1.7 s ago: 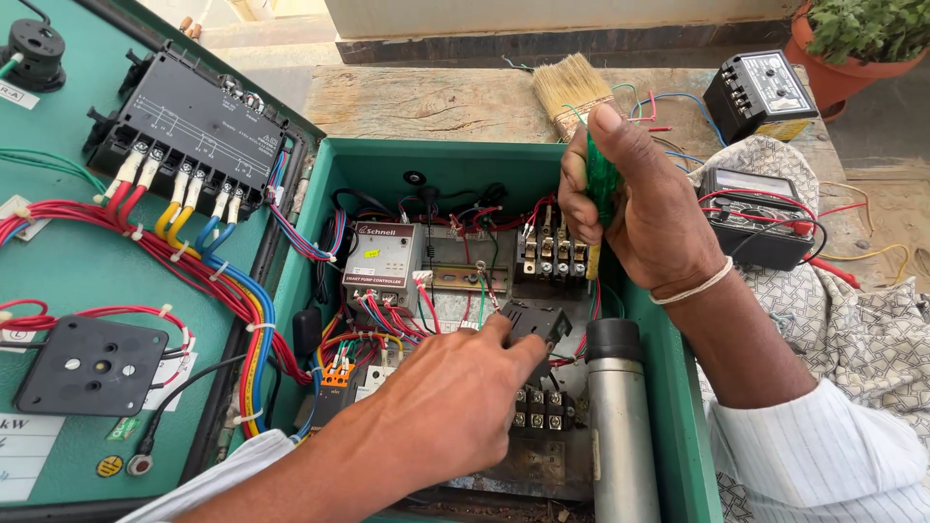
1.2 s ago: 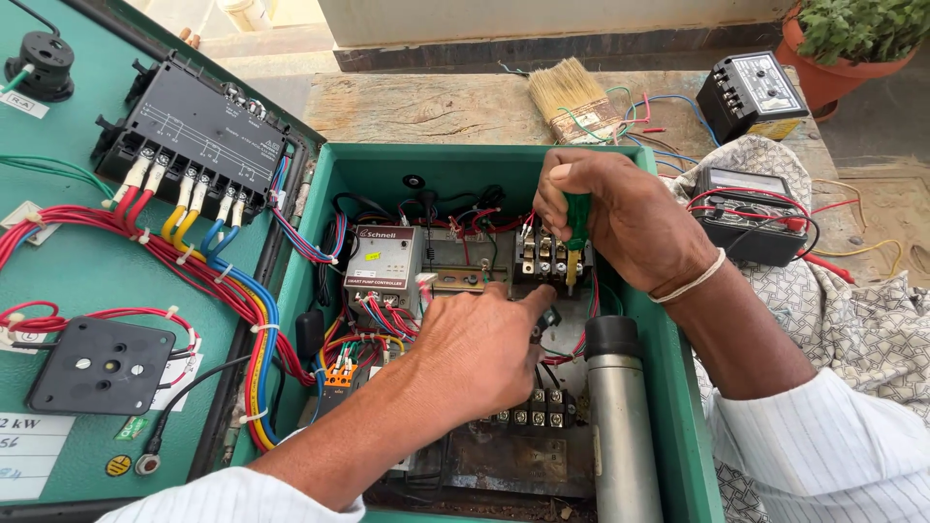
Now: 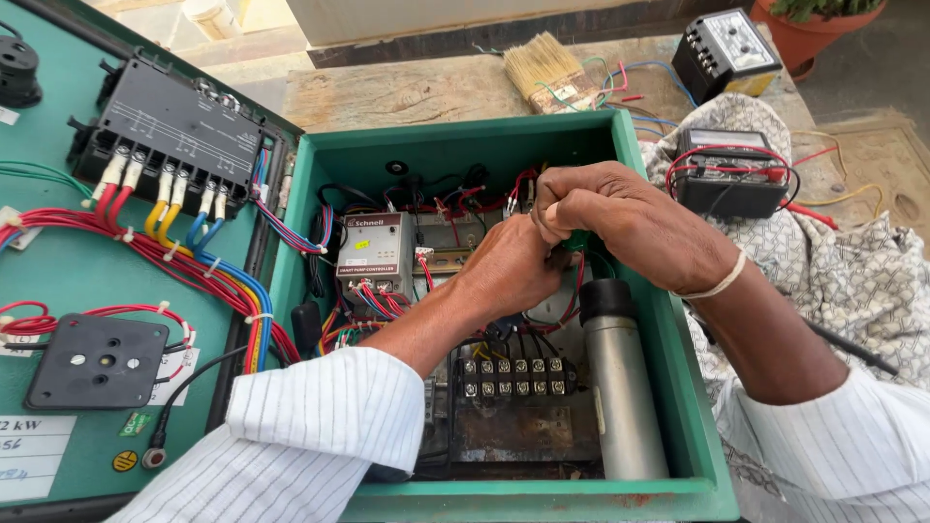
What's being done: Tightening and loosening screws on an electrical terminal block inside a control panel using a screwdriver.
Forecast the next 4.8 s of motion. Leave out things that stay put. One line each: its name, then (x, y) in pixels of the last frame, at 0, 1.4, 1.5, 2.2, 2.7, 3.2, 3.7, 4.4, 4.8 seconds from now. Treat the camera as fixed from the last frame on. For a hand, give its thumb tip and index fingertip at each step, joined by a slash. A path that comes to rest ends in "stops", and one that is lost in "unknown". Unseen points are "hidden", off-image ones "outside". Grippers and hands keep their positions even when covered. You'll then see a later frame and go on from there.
green-handled screwdriver with yellow shaft: (577, 241) (587, 241) (589, 243) (572, 251) (583, 256) (588, 251) (593, 246) (598, 249) (591, 242)
left hand: (569, 260)/(558, 251) (556, 269)/(559, 262) (554, 271)/(557, 266) (574, 255)/(578, 241) (572, 261)/(566, 247) (572, 260)/(580, 257) (526, 231)/(538, 231) (503, 238)/(520, 234) (523, 236)/(537, 233)
right hand: (561, 216)/(581, 233) (549, 229)/(559, 226) (547, 231)/(566, 228) (557, 244)/(569, 211) (551, 173)/(562, 232) (544, 171)/(572, 233) (572, 138)/(597, 204) (571, 219)/(631, 207) (568, 157)/(582, 215)

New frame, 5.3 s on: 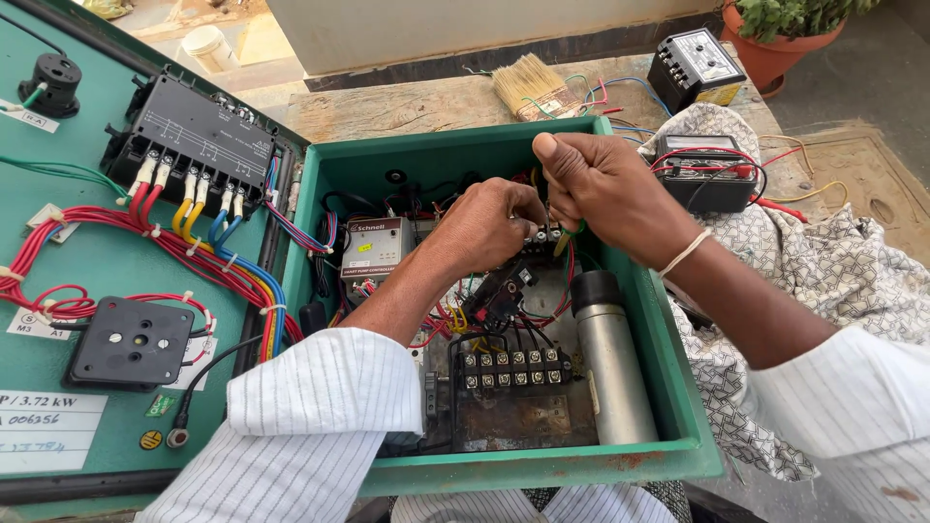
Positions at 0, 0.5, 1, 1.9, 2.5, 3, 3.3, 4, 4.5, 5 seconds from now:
green-handled screwdriver with yellow shaft: (575, 228) (574, 226) (569, 241) (591, 221) (598, 217) (609, 188) (603, 183) (589, 168) (583, 166) (581, 167)
left hand: (529, 229)/(539, 222) (545, 236)/(549, 223) (520, 234)/(536, 230) (501, 243)/(521, 219) (510, 248)/(516, 223) (564, 220)/(579, 209) (581, 223)/(586, 210) (574, 215)/(578, 209) (586, 199)/(586, 189) (586, 205)/(579, 200)
right hand: (538, 140)/(569, 200) (549, 143)/(557, 203) (536, 167)/(567, 230) (606, 109)/(622, 179) (648, 94)/(641, 184) (674, 35)/(651, 139) (652, 39)/(630, 138) (612, 32)/(600, 97) (603, 65)/(577, 137) (608, 74)/(573, 128)

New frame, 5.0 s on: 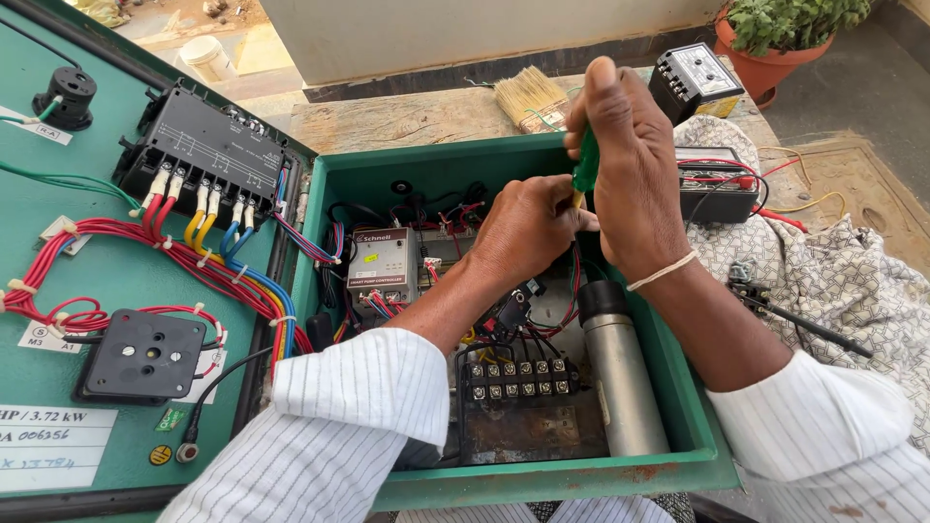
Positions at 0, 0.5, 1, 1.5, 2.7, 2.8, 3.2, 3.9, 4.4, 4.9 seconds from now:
green-handled screwdriver with yellow shaft: (583, 179) (583, 176) (583, 171) (600, 160) (595, 162) (593, 177) (596, 174) (606, 187) (612, 177) (612, 188)
left hand: (586, 214)/(579, 210) (580, 219)/(563, 218) (577, 217)/(570, 220) (579, 219)/(573, 215) (578, 226)/(563, 234) (581, 225)/(571, 231) (579, 225)/(576, 225) (551, 262)/(558, 243) (558, 260)/(560, 240) (562, 258)/(559, 238)
right hand: (610, 91)/(575, 140) (623, 66)/(593, 125) (622, 42)/(582, 136) (626, 48)/(585, 148) (612, 48)/(582, 139) (635, 52)/(580, 125) (651, 44)/(594, 118) (620, 81)/(614, 150) (584, 179)/(632, 155) (610, 195)/(612, 170)

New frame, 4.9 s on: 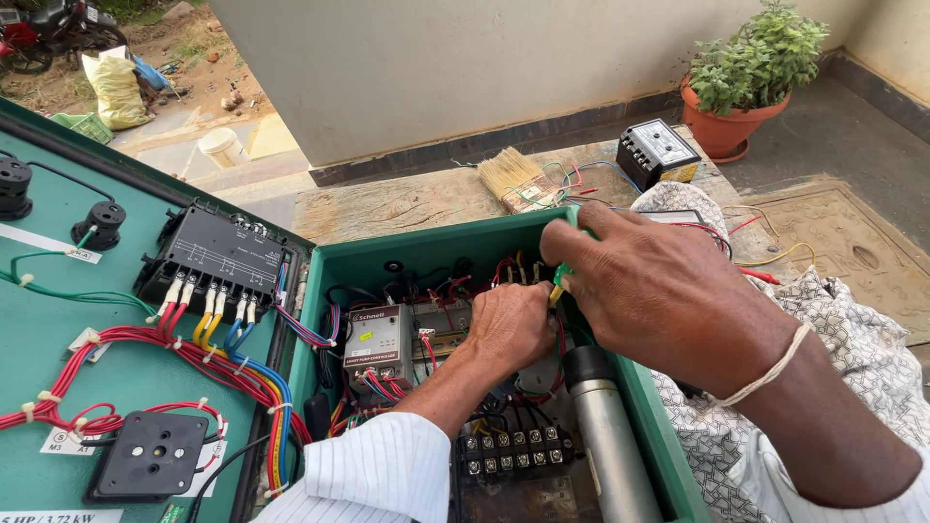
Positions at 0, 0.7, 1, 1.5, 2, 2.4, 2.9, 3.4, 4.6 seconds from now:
green-handled screwdriver with yellow shaft: (564, 275) (590, 276) (593, 276) (692, 230) outside outside (751, 236) (544, 265) (542, 263)
left hand: (547, 322)/(543, 303) (543, 323)/(541, 306) (549, 326)/(542, 303) (562, 294)/(552, 279) (710, 331)/(707, 319) (730, 319)/(745, 311) (625, 296)/(638, 284) (536, 308)/(537, 301) (550, 286)/(554, 285)
right hand: (563, 280)/(562, 259) (549, 298)/(584, 242) (565, 302)/(587, 247) (704, 220)/(749, 195) outside outside (775, 171)/(827, 169) (520, 237)/(545, 207) (529, 241)/(527, 215)

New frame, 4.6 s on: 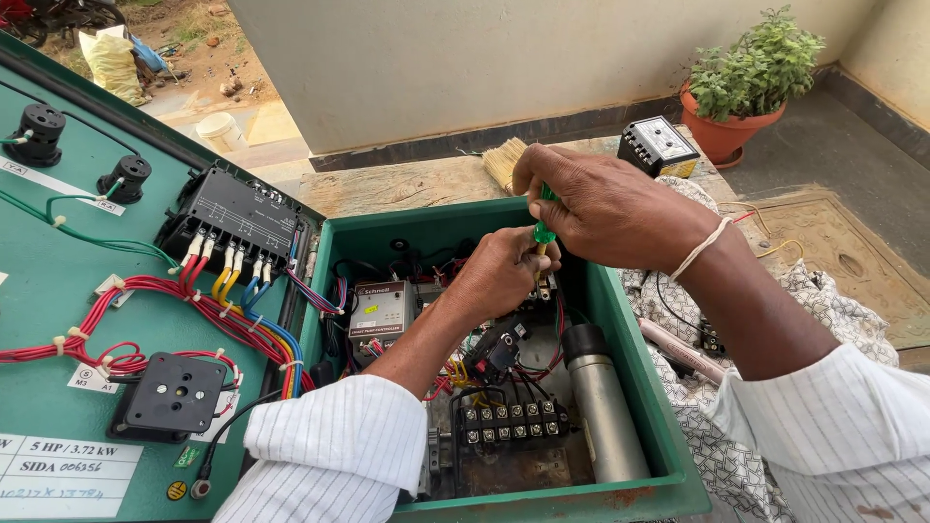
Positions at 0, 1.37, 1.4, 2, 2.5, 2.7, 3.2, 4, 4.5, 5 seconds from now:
right hand: (532, 209)/(530, 186) (556, 125)/(537, 192) (557, 123)/(535, 195) (571, 134)/(541, 192) (569, 139)/(536, 176) (551, 125)/(545, 195) (579, 124)/(547, 194) (578, 121)/(548, 208) (578, 132)/(539, 189) (574, 140)/(554, 192)

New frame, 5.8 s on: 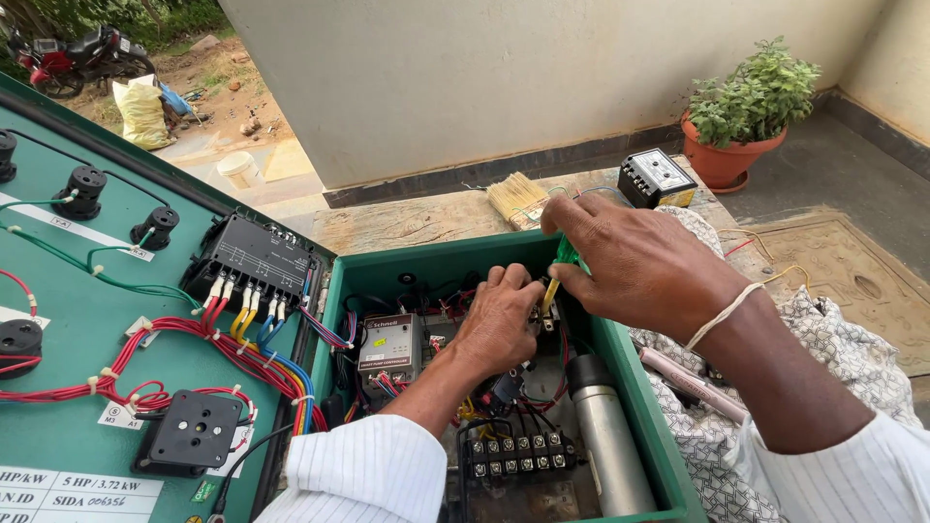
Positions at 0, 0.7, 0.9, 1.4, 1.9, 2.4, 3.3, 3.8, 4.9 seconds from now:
green-handled screwdriver with yellow shaft: (562, 261) (569, 273) (558, 293) (569, 283) (568, 294) (566, 296) (631, 285) (801, 340) (540, 263)
left hand: (523, 331)/(538, 303) (525, 339)/(532, 315) (527, 342)/(529, 323) (530, 339)/(531, 318) (526, 342)/(528, 321) (527, 343)/(529, 315) (600, 314)/(590, 290) (601, 311)/(599, 291) (537, 314)/(529, 310)
right hand: (557, 272)/(562, 231) (542, 280)/(590, 257) (560, 297)/(561, 279) (550, 300)/(565, 252) (554, 295)/(590, 280) (555, 302)/(578, 285) (593, 299)/(612, 298) (677, 317)/(713, 316) (519, 209)/(520, 226)

